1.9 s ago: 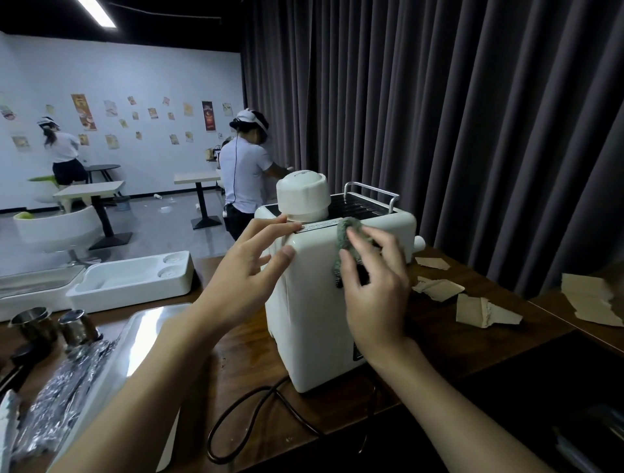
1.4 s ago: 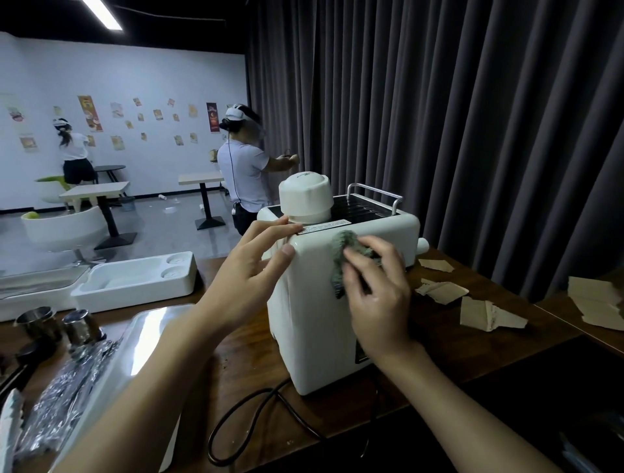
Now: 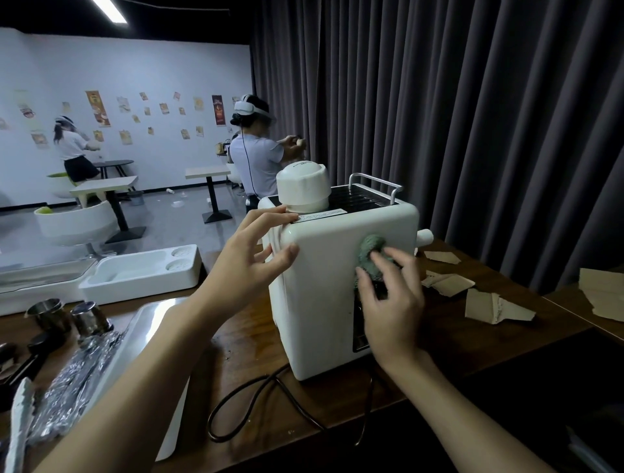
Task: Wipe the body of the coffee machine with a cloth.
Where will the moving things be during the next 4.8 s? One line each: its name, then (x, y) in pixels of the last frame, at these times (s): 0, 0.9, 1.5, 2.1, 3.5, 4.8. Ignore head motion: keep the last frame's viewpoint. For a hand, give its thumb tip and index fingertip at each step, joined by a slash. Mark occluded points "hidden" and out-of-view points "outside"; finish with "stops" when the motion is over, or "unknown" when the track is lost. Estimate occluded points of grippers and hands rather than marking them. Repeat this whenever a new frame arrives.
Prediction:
green cleaning cloth: (372, 257) (330, 292) (348, 303) (346, 326) (381, 345) (368, 348)
left hand: (300, 243)/(303, 219) (297, 254)/(299, 217) (301, 256)/(300, 217) (306, 273)/(297, 215) (305, 274)/(297, 216) (305, 288)/(294, 211)
right hand: (363, 270)/(375, 253) (325, 303)/(331, 288) (343, 312)/(351, 299) (339, 335)/(348, 323) (380, 344)/(387, 331) (354, 364)/(369, 349)

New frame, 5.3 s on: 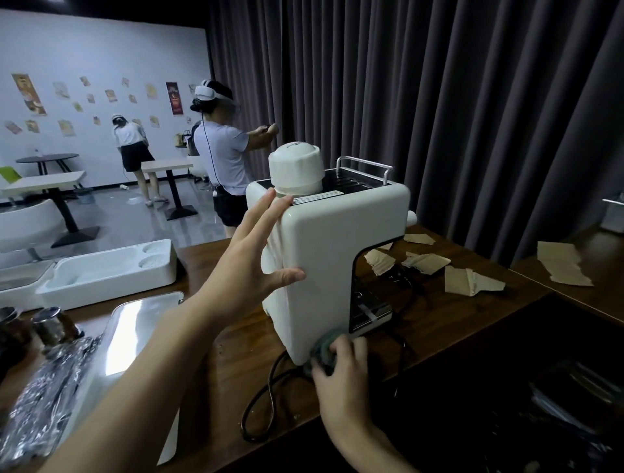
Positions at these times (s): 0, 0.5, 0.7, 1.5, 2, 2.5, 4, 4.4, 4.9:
green cleaning cloth: (326, 350) (335, 340) (338, 341) (324, 328) (325, 314) (327, 293) (340, 216) (345, 204) (407, 191)
left hand: (306, 272)/(290, 194) (304, 273)/(290, 196) (303, 273)/(291, 196) (303, 272)/(289, 196) (289, 269)/(293, 195) (288, 269)/(292, 196) (307, 265)/(293, 200) (305, 264)/(294, 201) (311, 253)/(299, 202)
right hand: (313, 359)/(328, 350) (319, 347)/(334, 339) (335, 342)/(342, 335) (307, 342)/(323, 328) (314, 325)/(323, 312) (315, 305)/(329, 278) (337, 230)/(342, 203) (352, 220)/(347, 190) (412, 194)/(411, 172)

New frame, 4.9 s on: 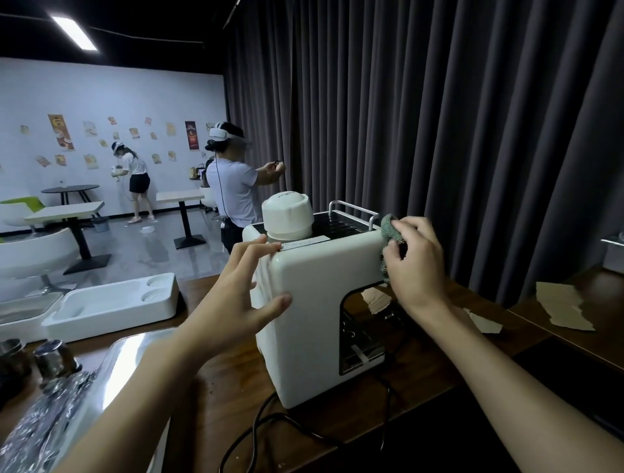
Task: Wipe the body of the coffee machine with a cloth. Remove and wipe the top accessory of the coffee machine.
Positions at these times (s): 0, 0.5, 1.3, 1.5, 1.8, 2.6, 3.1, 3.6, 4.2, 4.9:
green cleaning cloth: (391, 237) (338, 230) (338, 232) (337, 232) (338, 232) (337, 232) (338, 231) (365, 226) (494, 254) (571, 285)
white round coffee machine cap: (288, 216) (288, 215) (287, 214) (287, 215) (287, 214) (288, 215) (289, 215) (301, 186) (449, 250) (515, 276)
left hand: (296, 297)/(287, 248) (299, 226)/(279, 188) (299, 224)/(267, 183) (301, 226)/(270, 179) (299, 229)/(270, 181) (296, 228)/(272, 183) (297, 220)/(272, 184) (316, 195)/(281, 160) (471, 256)/(436, 229) (535, 284)/(484, 252)
right hand: (395, 239)/(394, 219) (340, 227)/(333, 210) (339, 226)/(335, 208) (339, 227)/(336, 209) (339, 227)/(336, 209) (339, 227)/(334, 211) (333, 226)/(335, 210) (361, 218)/(360, 193) (500, 242)/(480, 227) (573, 283)/(552, 249)

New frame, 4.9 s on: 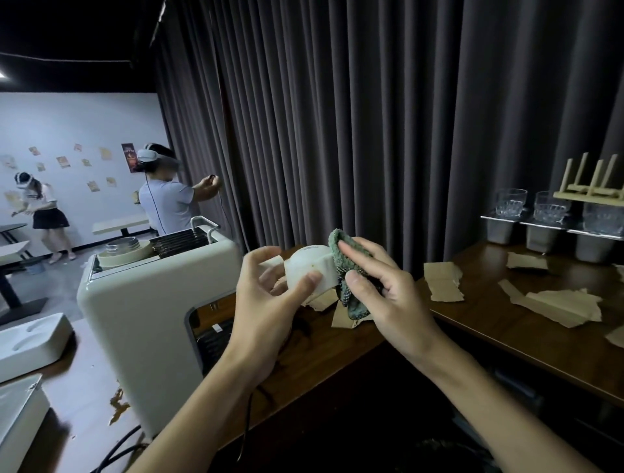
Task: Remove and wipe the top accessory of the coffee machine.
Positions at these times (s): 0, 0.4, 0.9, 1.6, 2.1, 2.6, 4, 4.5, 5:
green cleaning cloth: (348, 272) (350, 287) (350, 285) (349, 283) (343, 284) (349, 280) (350, 282) (354, 280) (357, 280)
white round coffee machine cap: (312, 270) (315, 282) (317, 281) (315, 278) (307, 281) (315, 278) (318, 280) (321, 279) (322, 276)
left hand: (318, 276)/(289, 252) (338, 295)/(296, 266) (330, 298)/(306, 260) (327, 296)/(294, 266) (329, 299)/(292, 267) (324, 292)/(293, 264) (332, 299)/(307, 266) (335, 299)/(317, 263) (337, 293)/(311, 261)
right hand: (344, 271)/(335, 241) (349, 288)/(339, 260) (347, 283)/(339, 255) (349, 280)/(344, 251) (340, 282)/(334, 253) (347, 275)/(343, 245) (353, 273)/(345, 249) (356, 272)/(350, 248) (358, 269)/(353, 247)

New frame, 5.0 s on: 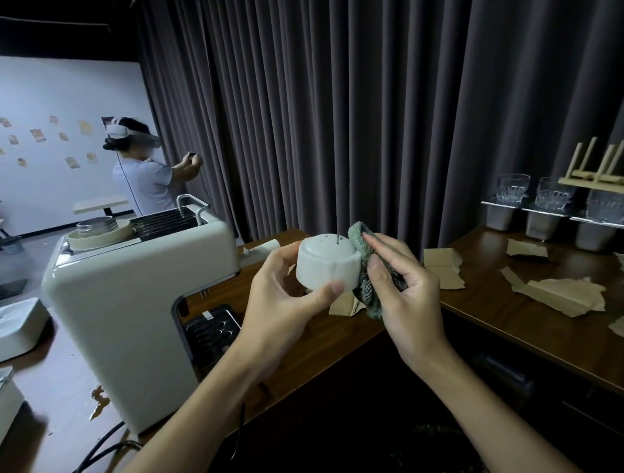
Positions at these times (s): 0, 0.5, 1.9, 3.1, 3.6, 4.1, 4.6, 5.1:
green cleaning cloth: (367, 268) (355, 271) (369, 264) (380, 265) (379, 275) (360, 286) (356, 282) (371, 268)
white round coffee machine cap: (328, 263) (317, 261) (329, 265) (342, 269) (336, 278) (327, 285) (328, 292) (337, 304)
left hand: (346, 284)/(314, 246) (341, 281)/(311, 240) (348, 297)/(307, 248) (350, 300)/(325, 241) (366, 309)/(328, 245) (354, 314)/(333, 249) (355, 323)/(332, 256) (365, 336)/(337, 264)
right hand: (368, 257)/(363, 231) (350, 267)/(345, 240) (371, 253)/(364, 226) (382, 252)/(374, 224) (370, 266)/(362, 244) (358, 293)/(340, 265) (355, 288)/(337, 261) (364, 260)/(369, 223)

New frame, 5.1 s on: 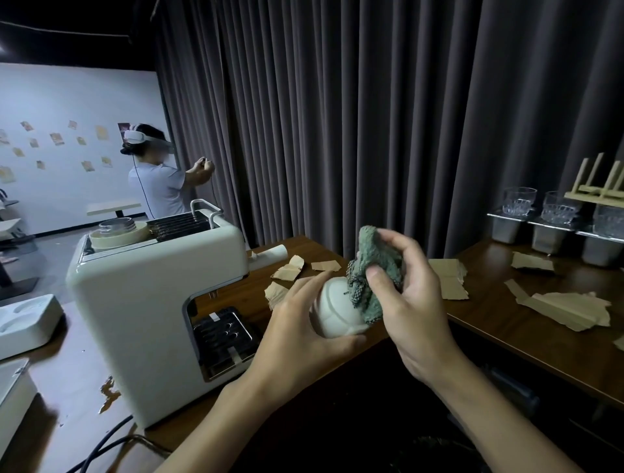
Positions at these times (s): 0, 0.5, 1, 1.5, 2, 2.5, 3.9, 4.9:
green cleaning cloth: (373, 273) (363, 294) (362, 284) (356, 290) (355, 289) (355, 281) (331, 274) (364, 267)
white round coffee machine cap: (340, 307) (330, 301) (327, 291) (335, 293) (333, 295) (329, 295) (299, 283) (326, 259)
left hand: (367, 338)/(341, 269) (358, 332)/(331, 280) (354, 319)/(327, 264) (364, 327)/(331, 267) (345, 330)/(333, 265) (344, 328)/(323, 257) (321, 294)/(307, 263) (339, 277)/(328, 235)
right hand: (367, 265)/(373, 231) (361, 288)/(348, 261) (361, 286)/(343, 260) (357, 301)/(343, 281) (353, 292)/(338, 270) (352, 275)/(338, 255) (328, 274)/(320, 251) (360, 259)/(352, 239)

